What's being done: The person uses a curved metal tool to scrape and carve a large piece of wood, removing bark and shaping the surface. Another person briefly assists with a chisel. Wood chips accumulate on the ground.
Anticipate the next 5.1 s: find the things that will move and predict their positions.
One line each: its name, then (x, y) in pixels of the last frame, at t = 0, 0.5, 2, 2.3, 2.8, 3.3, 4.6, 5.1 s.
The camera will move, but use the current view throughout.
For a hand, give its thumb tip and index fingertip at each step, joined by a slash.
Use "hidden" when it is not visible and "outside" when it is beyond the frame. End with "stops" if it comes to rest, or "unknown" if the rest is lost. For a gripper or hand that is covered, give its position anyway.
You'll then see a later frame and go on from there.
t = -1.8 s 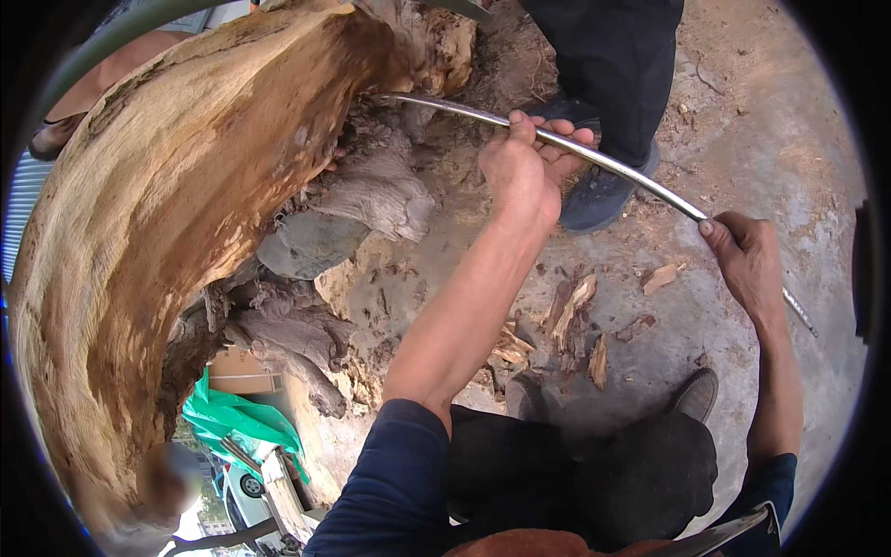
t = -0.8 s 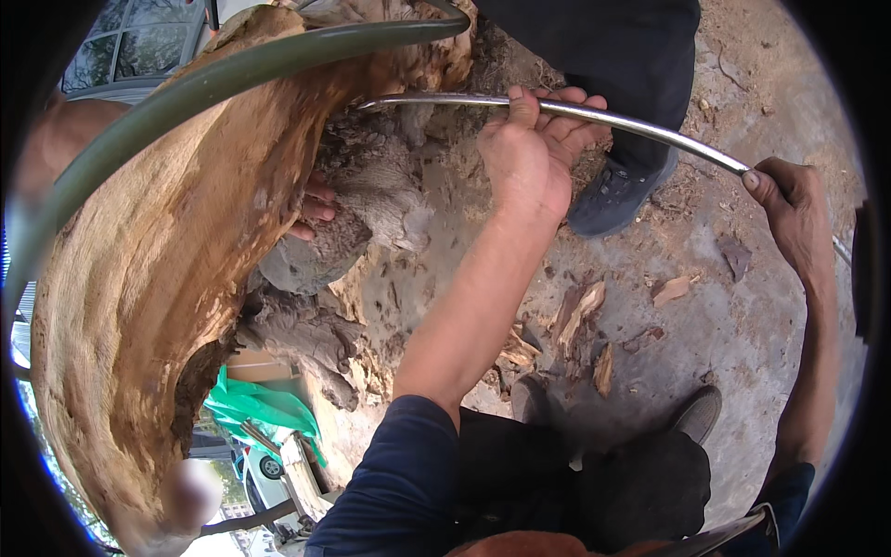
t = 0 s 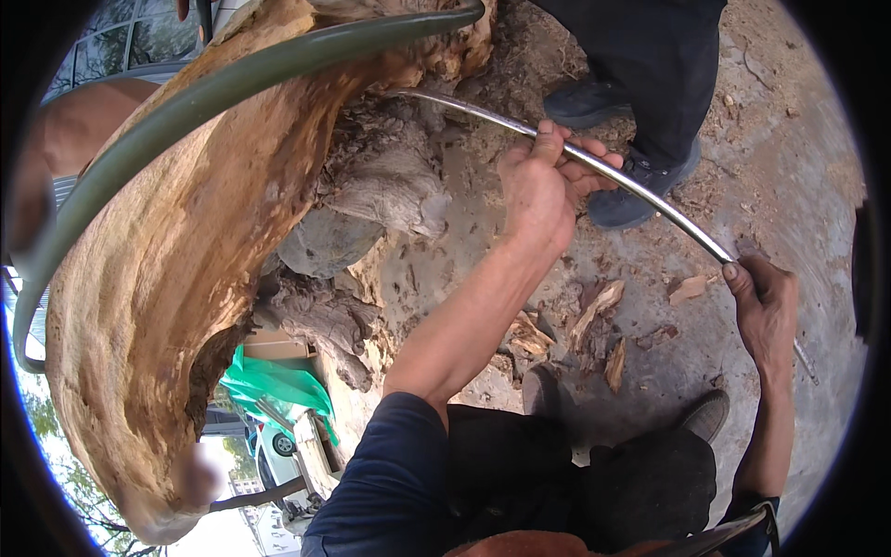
long steel pry bar: (624, 180) (605, 254) (526, 277) (530, 268) (577, 289) (589, 302) (660, 297) (664, 297)
left hand: (544, 125)/(568, 137) (566, 210)/(580, 230) (473, 229)/(490, 244) (478, 225)/(495, 239) (531, 245)/(542, 258) (520, 227)/(534, 249) (635, 269)/(640, 274) (634, 273)/(645, 274)
right hand: (728, 263)/(742, 277) (699, 347)/(719, 351) (620, 354)/(624, 363) (632, 347)/(639, 353) (669, 378)/(679, 392) (681, 381)/(683, 394) (714, 423)/(717, 439) (717, 419)/(724, 443)

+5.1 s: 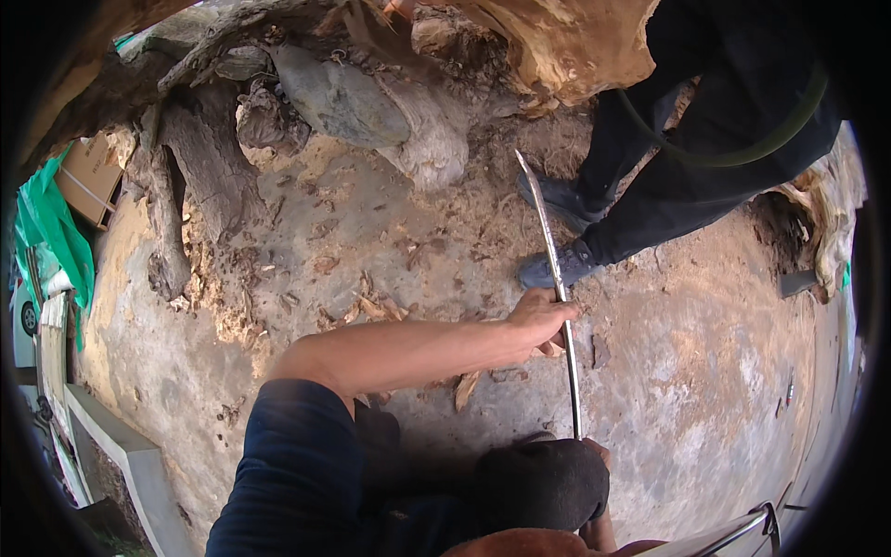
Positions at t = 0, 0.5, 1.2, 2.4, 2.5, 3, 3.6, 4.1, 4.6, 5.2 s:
long steel pry bar: (568, 337) (568, 341) (572, 340) (572, 321) (569, 320) (572, 279) (569, 249) (595, 232) (563, 266) (601, 253)
left hand: (576, 308)/(573, 314) (576, 316)/(570, 324) (583, 317)/(574, 324) (577, 292)/(574, 299) (575, 290)/(572, 300) (573, 241)/(575, 256) (567, 207)/(571, 222) (586, 176)/(591, 189) (560, 228)/(563, 238) (592, 201)/(600, 222)
right hand: (571, 443)/(578, 461) (567, 450)/(576, 464) (570, 447)/(574, 462) (581, 426)/(575, 434) (579, 425)/(574, 433) (581, 391)/(572, 403) (580, 355)/(572, 366) (613, 312)/(610, 320) (595, 350)/(600, 354) (621, 359)/(625, 364)

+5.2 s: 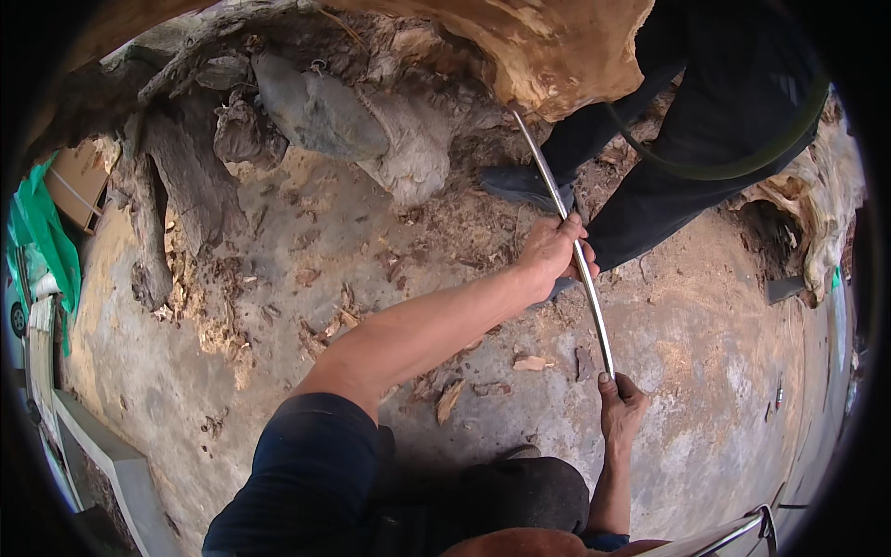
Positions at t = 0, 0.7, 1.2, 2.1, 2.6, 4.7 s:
long steel pry bar: (583, 267) (619, 257) (635, 259) (684, 269) (673, 257) (681, 280)
left hand: (575, 215)/(582, 236) (583, 179)/(597, 202) (590, 172)/(608, 196) (597, 175)/(612, 192) (604, 157)/(621, 179) (602, 192)/(621, 208)
right hand: (604, 373)/(608, 378) (661, 379)/(673, 375) (684, 393)/(697, 381) (758, 350)/(774, 343) (727, 369)/(742, 361) unknown

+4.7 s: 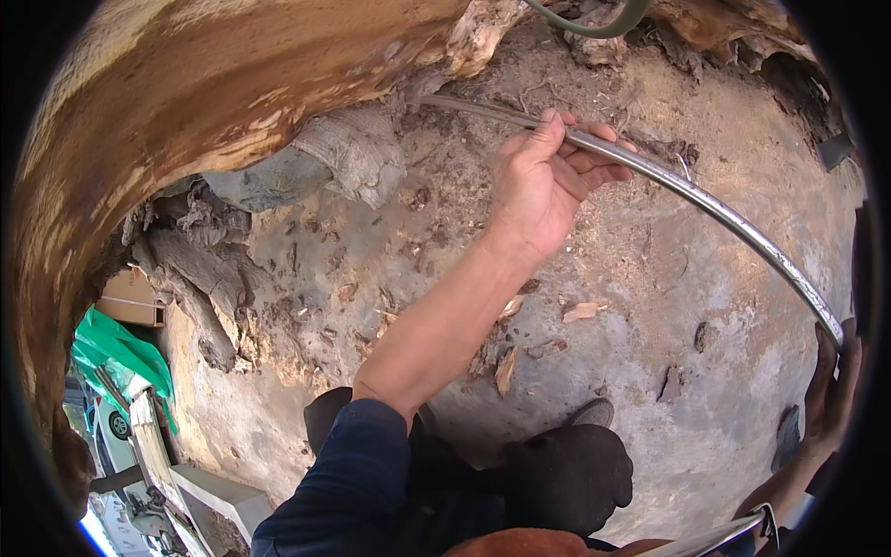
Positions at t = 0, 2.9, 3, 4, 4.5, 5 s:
long steel pry bar: (689, 191) (682, 120) (677, 188) (641, 108) (576, 8) (672, 190)
left hand: (544, 116)/(574, 125) (493, 63)/(569, 79) (509, 76)/(560, 91) (529, 56)/(556, 67) (501, 7)/(535, 4) (586, 146)/(601, 153)

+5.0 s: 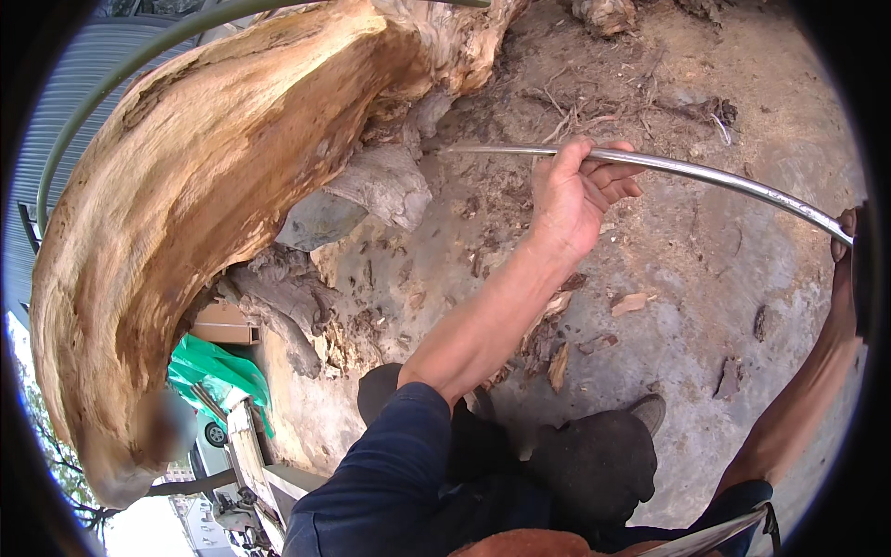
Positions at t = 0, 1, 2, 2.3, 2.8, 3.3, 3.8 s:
long steel pry bar: (682, 167) (576, 211) (624, 269) (619, 222) (653, 276) (692, 298) (684, 303)
left hand: (577, 140)/(593, 144) (494, 157)/(502, 160) (571, 225)/(582, 237) (529, 157)/(542, 164) (555, 204)/(565, 207) (422, 145)/(408, 118) (526, 214)/(530, 170)

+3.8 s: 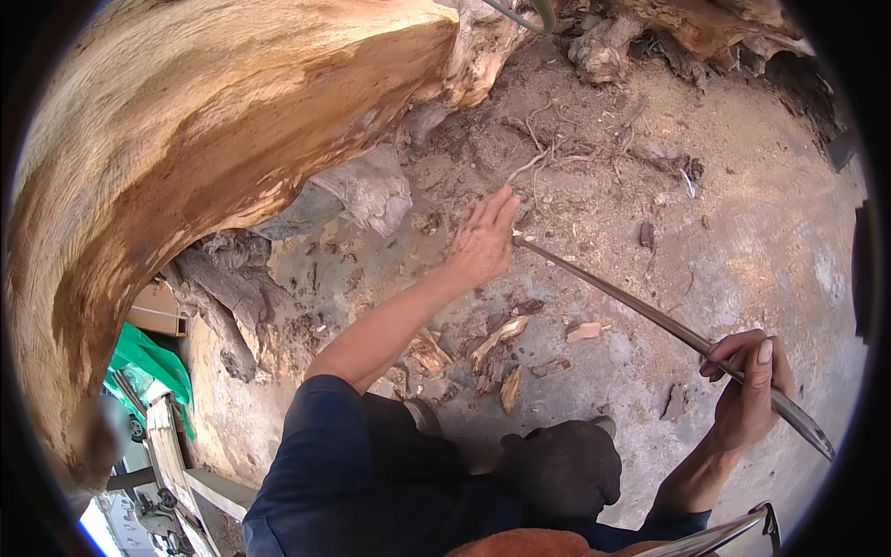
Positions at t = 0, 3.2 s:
left hand: (500, 237)/(512, 195) (479, 275)/(487, 259)

